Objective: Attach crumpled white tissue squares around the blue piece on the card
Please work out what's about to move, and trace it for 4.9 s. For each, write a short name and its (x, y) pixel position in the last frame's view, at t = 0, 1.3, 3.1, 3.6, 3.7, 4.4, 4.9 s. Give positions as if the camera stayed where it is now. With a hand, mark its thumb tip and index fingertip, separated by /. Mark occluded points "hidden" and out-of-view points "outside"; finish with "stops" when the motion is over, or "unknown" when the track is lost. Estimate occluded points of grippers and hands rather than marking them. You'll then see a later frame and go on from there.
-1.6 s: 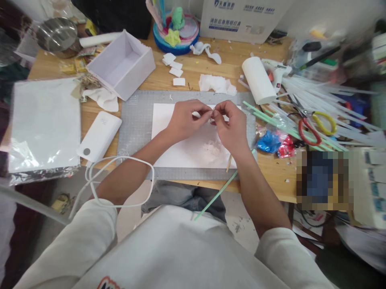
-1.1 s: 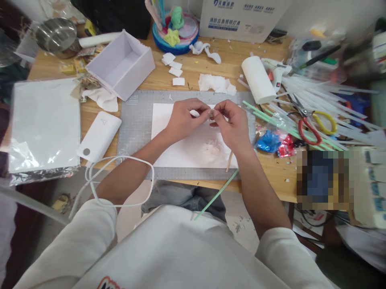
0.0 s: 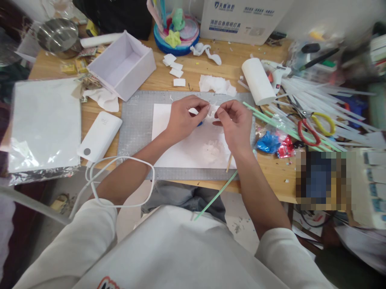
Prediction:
small white layered tissue square: (212, 111) (213, 112) (203, 98) (206, 100) (206, 99) (208, 97) (203, 97)
left hand: (209, 108)/(210, 109) (210, 107)/(209, 112) (197, 98)/(202, 94) (199, 100)/(204, 96) (200, 100)/(203, 96) (201, 99)/(205, 95) (204, 99)/(206, 92)

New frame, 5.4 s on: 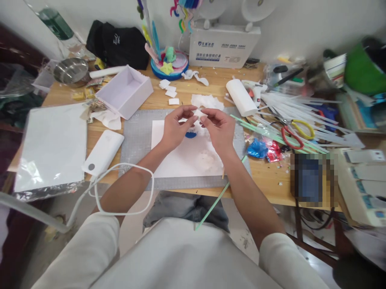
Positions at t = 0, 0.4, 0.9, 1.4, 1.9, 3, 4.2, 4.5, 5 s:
left hand: (198, 118)/(196, 109) (201, 118)/(198, 118) (202, 119)/(194, 122) (197, 115)/(193, 107) (199, 118)/(199, 123) stops
right hand: (200, 118)/(201, 112) (201, 118)/(201, 112) (201, 119)/(199, 118) (204, 116)/(206, 114) (202, 121)/(202, 119) (204, 120)/(204, 115) (204, 118)/(203, 121) (202, 118)/(203, 121) (201, 122)/(200, 122)

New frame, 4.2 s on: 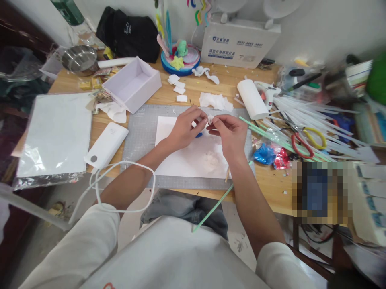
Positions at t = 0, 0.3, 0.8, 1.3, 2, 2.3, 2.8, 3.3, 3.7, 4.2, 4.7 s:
left hand: (206, 120)/(206, 124) (206, 121)/(207, 123) (210, 122)/(207, 124) (209, 123)/(203, 124) (211, 117)/(203, 118) (205, 116)/(199, 116) (198, 118)/(204, 119) (208, 122)/(211, 122) (207, 123)/(210, 125) (206, 120)/(208, 121) (205, 120)/(208, 121)

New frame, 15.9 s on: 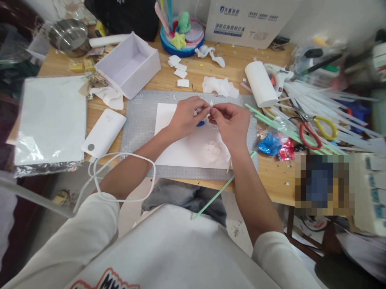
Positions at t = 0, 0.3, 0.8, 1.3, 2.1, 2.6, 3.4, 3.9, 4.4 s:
small white layered tissue square: (212, 104) (212, 105) (213, 104) (213, 105) (209, 98) (202, 96) (207, 102) (211, 99) (200, 92)
thin white tissue square: hidden hidden hidden (215, 104) (224, 102) (227, 89) hidden hidden hidden
thin white tissue square: hidden hidden hidden hidden hidden hidden hidden (214, 98) (226, 89)
left hand: (208, 109)/(209, 114) (209, 109)/(209, 114) (209, 109)/(208, 115) (208, 107)/(209, 110) (204, 100)/(202, 105) (198, 93)/(197, 101) (205, 105)/(204, 112) (212, 103)/(209, 111) (197, 90)/(203, 93)
right hand: (211, 109)/(210, 110) (211, 108)/(211, 110) (210, 109)/(210, 111) (212, 107)/(215, 111) (226, 107)/(230, 108) (233, 93)/(231, 95) (206, 106)/(207, 99) (212, 105)/(216, 104) (227, 88)/(232, 83)

